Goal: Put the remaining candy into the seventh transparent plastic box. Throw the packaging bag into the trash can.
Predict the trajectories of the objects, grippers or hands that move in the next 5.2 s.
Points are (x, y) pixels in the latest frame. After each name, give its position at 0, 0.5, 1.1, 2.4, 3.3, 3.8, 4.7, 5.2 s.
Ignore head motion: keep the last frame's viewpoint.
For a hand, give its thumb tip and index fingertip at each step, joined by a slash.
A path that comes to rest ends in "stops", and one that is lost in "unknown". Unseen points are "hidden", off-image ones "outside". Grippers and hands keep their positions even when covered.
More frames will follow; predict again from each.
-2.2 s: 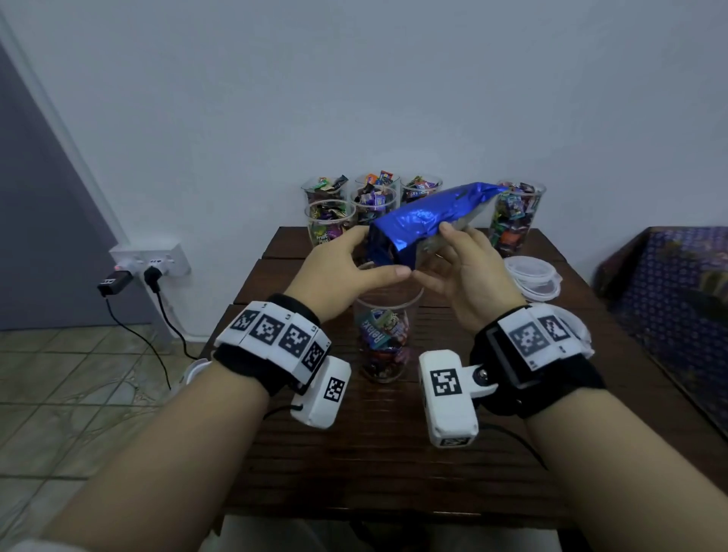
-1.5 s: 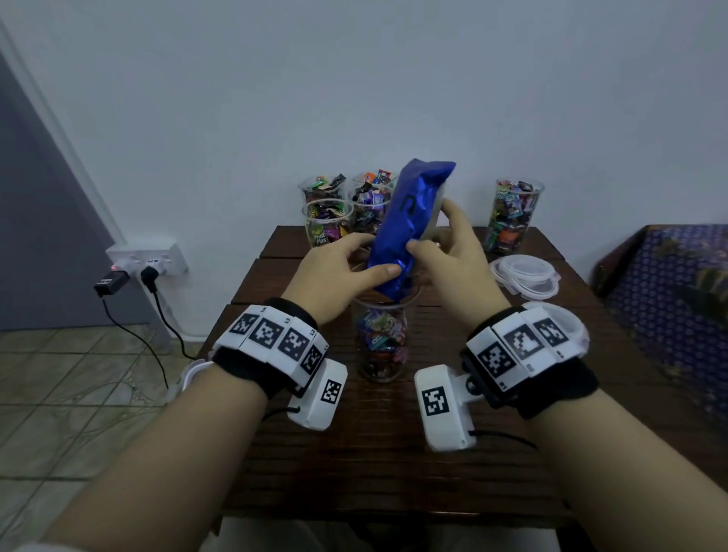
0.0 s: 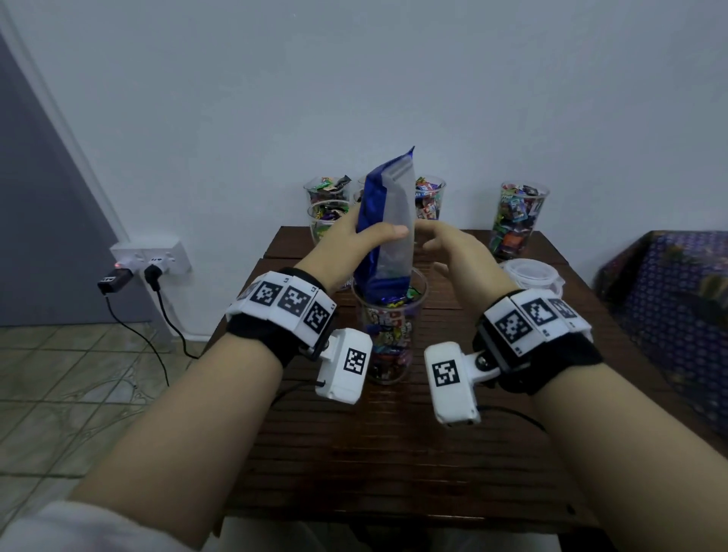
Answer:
blue candy bag: (388, 225) (399, 226) (387, 222) (443, 192) outside outside outside outside
round clip-on lid: (568, 330) (568, 330) (568, 330) (568, 330) (568, 330) (568, 330) (568, 330) (548, 327)
left hand: (409, 230)/(403, 208) (388, 251)/(370, 229) (359, 268)/(362, 271) (350, 241)/(361, 256) (598, 451)/(577, 406) (590, 451)/(569, 408) (583, 444)/(556, 396) (576, 434)/(550, 389)
right hand: (423, 254)/(394, 228) (418, 230)/(414, 242) (429, 246)/(429, 260) (478, 239)/(478, 253) outside outside (662, 324)/(662, 330) (524, 339)/(545, 306)

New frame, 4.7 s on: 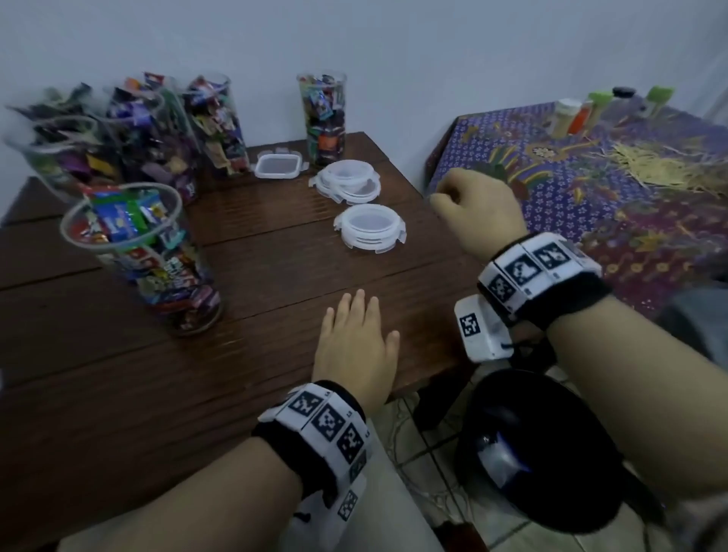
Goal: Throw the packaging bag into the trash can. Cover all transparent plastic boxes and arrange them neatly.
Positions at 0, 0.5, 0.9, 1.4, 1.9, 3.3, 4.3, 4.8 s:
round clip-on lid: (370, 222) (363, 223) (367, 234) (333, 269) (252, 241) (101, 214) (106, 201) (132, 192)
round clip-on lid: (371, 236) (366, 235) (370, 247) (335, 283) (277, 317) stops
left hand: (394, 322)/(372, 287) (387, 316)/(366, 282) (365, 322)/(343, 287) (247, 354)/(218, 321) (183, 360)/(144, 334) (187, 360)/(144, 327) (177, 274)/(141, 229) (195, 251)/(125, 204)
right hand: (436, 191)/(441, 198) (345, 242)/(364, 204) (351, 257)/(367, 212) (323, 302)/(326, 250) (237, 275)/(250, 213) (87, 256)/(67, 181) (54, 230)/(111, 173) (89, 219)/(128, 155)

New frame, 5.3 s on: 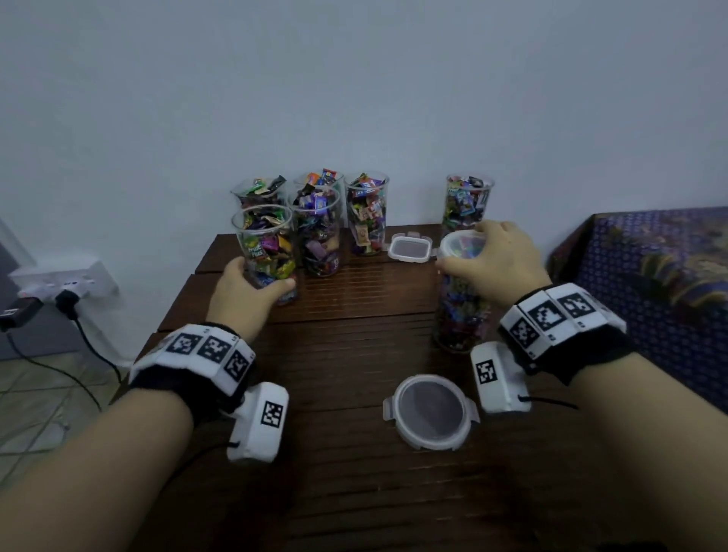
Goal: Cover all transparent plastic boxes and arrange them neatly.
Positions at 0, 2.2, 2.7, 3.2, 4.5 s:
clear tub of blue, green and red candy: (463, 296) (532, 277) stops
clear tub of yellow and green candy: (267, 253) (270, 252) (279, 260) (279, 260) (287, 266)
round clip-on lid: (469, 247) (544, 248) stops
round clip-on lid: hidden (429, 285) (403, 347) (397, 384) (372, 399)
round clip-on lid: hidden hidden (417, 376) (401, 397) (401, 397)
left hand: (290, 275)/(245, 255) (290, 242)/(242, 233) (299, 251)/(251, 239) (297, 252)/(249, 236) (307, 260)/(256, 241)
right hand: (437, 257)/(474, 229) (413, 301)/(424, 299) (382, 370)/(384, 327) (375, 285)/(399, 275) (360, 396)/(338, 342)

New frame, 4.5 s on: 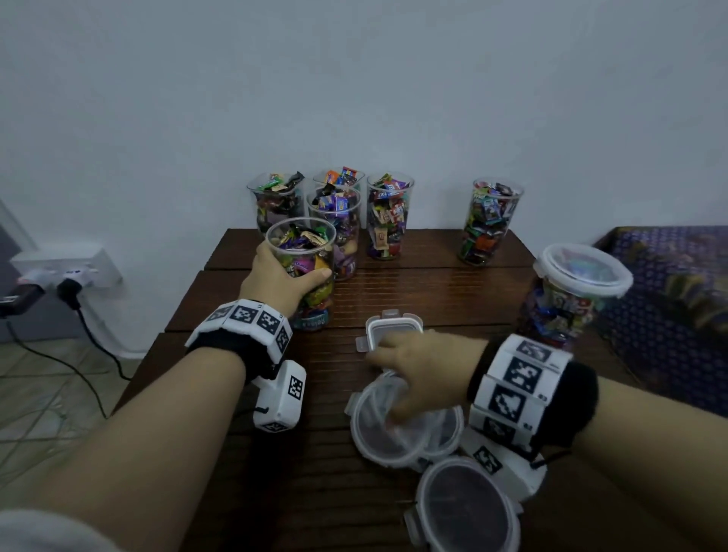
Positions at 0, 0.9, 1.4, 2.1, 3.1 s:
clear tub of yellow and green candy: (305, 271) (332, 322) (329, 323) (327, 326) (451, 238)
round clip-on lid: (392, 419) (330, 271) (324, 274) (323, 280) (460, 195)
left hand: (328, 267)/(274, 242) (359, 317)/(314, 275) (362, 323)/(320, 266) (339, 343)/(332, 279) (319, 253)/(286, 232)
right hand: (383, 419)/(358, 356) (318, 310)/(316, 239) (308, 304)/(308, 240) (340, 327)/(318, 264) (430, 211)/(490, 187)

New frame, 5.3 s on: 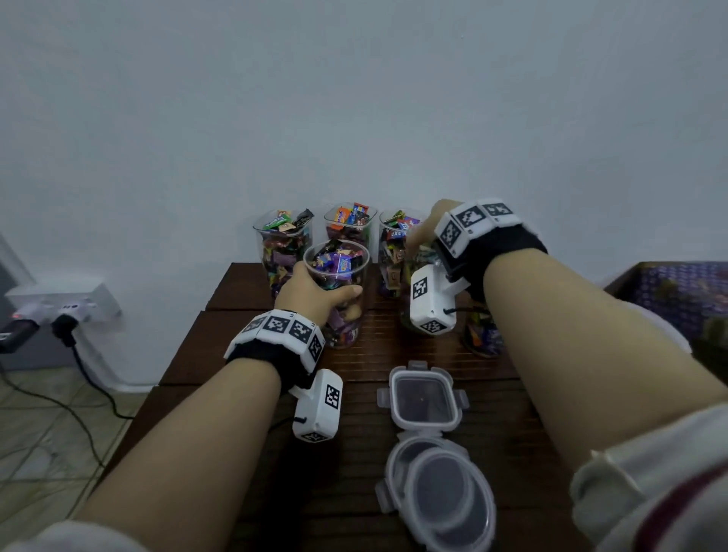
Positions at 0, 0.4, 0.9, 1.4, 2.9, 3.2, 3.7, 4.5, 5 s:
clear tub of mixed candy: (423, 273) (371, 354) (355, 440) (357, 417) (372, 448) (380, 465) (382, 470) (388, 478) (398, 483)
clear tub of purple candy: (339, 291) (303, 338) (278, 368) (285, 375) (288, 389) (288, 389) (288, 389) (288, 389) (293, 376)
round clip-on lid: (449, 500) (449, 500) (449, 500) (448, 498) (369, 394) (383, 414) (381, 423) (391, 425) (404, 427)
left hand: (360, 285)/(320, 266) (327, 327)/(285, 294) (310, 361)/(262, 316) (311, 371)/(265, 323) (398, 468)/(354, 373) (412, 498)/(367, 377) (413, 506)/(370, 390) (349, 501)/(345, 422) (311, 381)/(254, 329)
right hand: (419, 245)/(424, 247) (349, 321)/(376, 291) (330, 446)/(343, 344) (433, 551)/(428, 439) (361, 446)/(350, 327) (374, 472)/(357, 350) (366, 479)/(367, 374) (417, 483)/(368, 354) (411, 492)/(392, 344)

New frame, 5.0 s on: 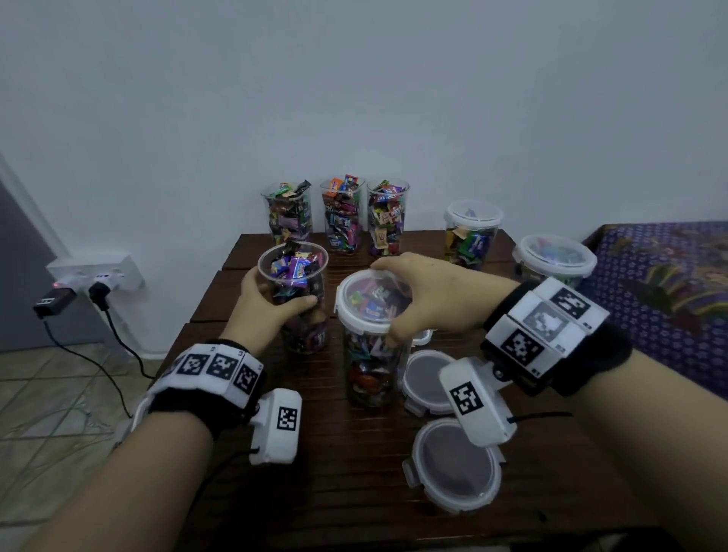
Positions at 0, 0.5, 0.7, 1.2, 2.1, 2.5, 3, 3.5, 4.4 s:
clear tub of mixed candy: (373, 345) (509, 332) (515, 339) (529, 323) stops
clear tub of purple candy: (298, 296) (305, 298) (306, 298) (306, 299) (309, 303) (307, 312) (318, 318) (322, 319) (326, 322)
round clip-on lid: (374, 299) (518, 286) (525, 293) (535, 294) stops
round clip-on lid: (432, 380) (432, 380) (432, 380) (432, 380) (407, 352) (334, 266) (317, 276) (318, 278) (321, 282)
left hand: (311, 298)/(266, 266) (322, 290)/(279, 265) (324, 291)/(280, 266) (326, 293)/(282, 264) (329, 300)/(289, 270) (329, 308)/(293, 272) (344, 316)/(312, 267) (344, 318)/(318, 270) (347, 326)/(321, 269)
right hand: (380, 342)/(369, 259) (509, 331)/(513, 258) (516, 336)/(525, 264) (405, 345)/(418, 300) (392, 380)/(393, 326) (315, 292)/(317, 238) (298, 290)/(311, 258) (299, 305)/(310, 260) (301, 315)/(298, 253)

